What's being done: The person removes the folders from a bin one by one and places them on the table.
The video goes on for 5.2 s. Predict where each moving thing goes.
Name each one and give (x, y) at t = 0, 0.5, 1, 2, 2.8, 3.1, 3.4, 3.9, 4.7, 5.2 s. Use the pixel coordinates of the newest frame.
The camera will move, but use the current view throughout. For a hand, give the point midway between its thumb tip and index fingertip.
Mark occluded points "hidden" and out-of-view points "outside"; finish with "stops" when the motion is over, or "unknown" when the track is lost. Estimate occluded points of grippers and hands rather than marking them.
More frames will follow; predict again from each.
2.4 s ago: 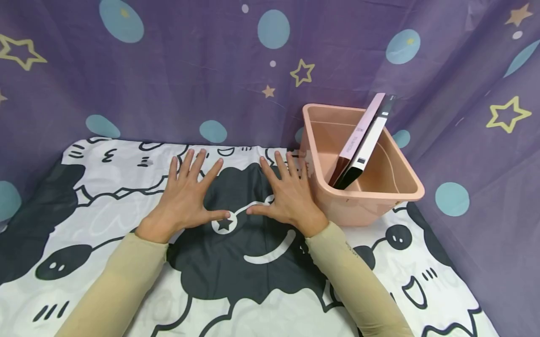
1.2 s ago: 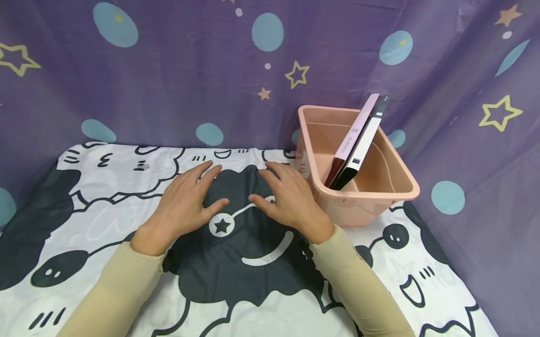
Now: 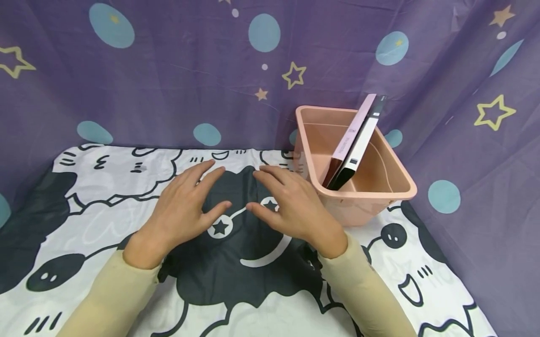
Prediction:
left hand: (220, 187) (222, 188) (223, 187) (250, 186) (270, 180) (279, 177) (287, 176) (297, 175) (310, 168) (316, 161)
right hand: (244, 190) (249, 187) (264, 184) (347, 173) (386, 157) (381, 160) (383, 161) (383, 165) (383, 172) (384, 173)

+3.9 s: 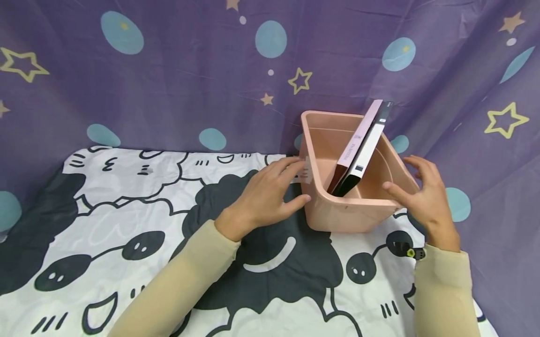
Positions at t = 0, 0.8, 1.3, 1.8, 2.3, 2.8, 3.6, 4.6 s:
left hand: (301, 180) (314, 173) (321, 166) (328, 159) (340, 156) (346, 158) (352, 158) (345, 155)

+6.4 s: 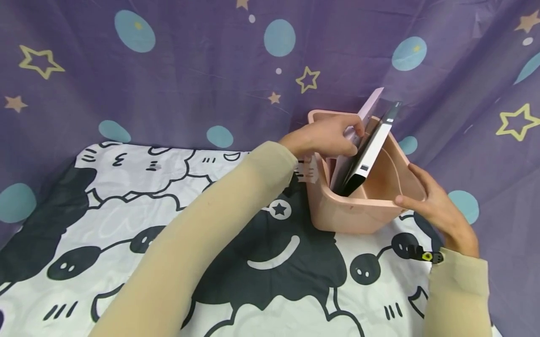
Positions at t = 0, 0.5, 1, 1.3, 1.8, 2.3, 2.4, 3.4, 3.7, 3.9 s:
pink folder: (349, 145) (344, 144) (344, 145) (344, 145) (343, 139) (339, 140) (340, 140) (341, 136) (339, 133) (338, 132)
left hand: (350, 145) (341, 142) (342, 142) (342, 142) (336, 130) (328, 130) (331, 130) (337, 124) (333, 120) (330, 118)

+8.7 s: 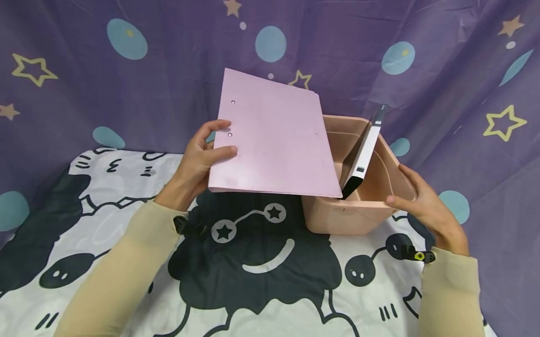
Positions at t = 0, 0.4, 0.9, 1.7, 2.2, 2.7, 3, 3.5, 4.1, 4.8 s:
pink folder: (274, 138) (271, 143) (266, 150) (256, 159) (249, 162) (246, 166) (246, 170) (252, 175) (252, 181) (252, 184)
left hand: (227, 136) (222, 143) (215, 153) (204, 163) (197, 166) (194, 172) (196, 175) (203, 180) (206, 185) (206, 187)

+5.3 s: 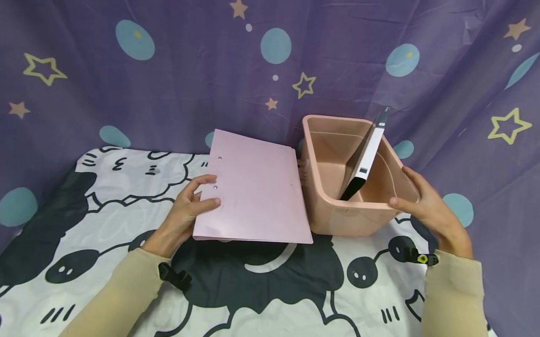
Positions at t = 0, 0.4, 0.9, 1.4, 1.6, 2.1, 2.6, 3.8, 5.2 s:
pink folder: (256, 187) (257, 191) (258, 193) (258, 194) (259, 196) (259, 198) (258, 200) (256, 204) (255, 207)
left hand: (213, 189) (216, 192) (218, 195) (219, 197) (221, 198) (222, 200) (224, 203) (220, 208) (218, 213)

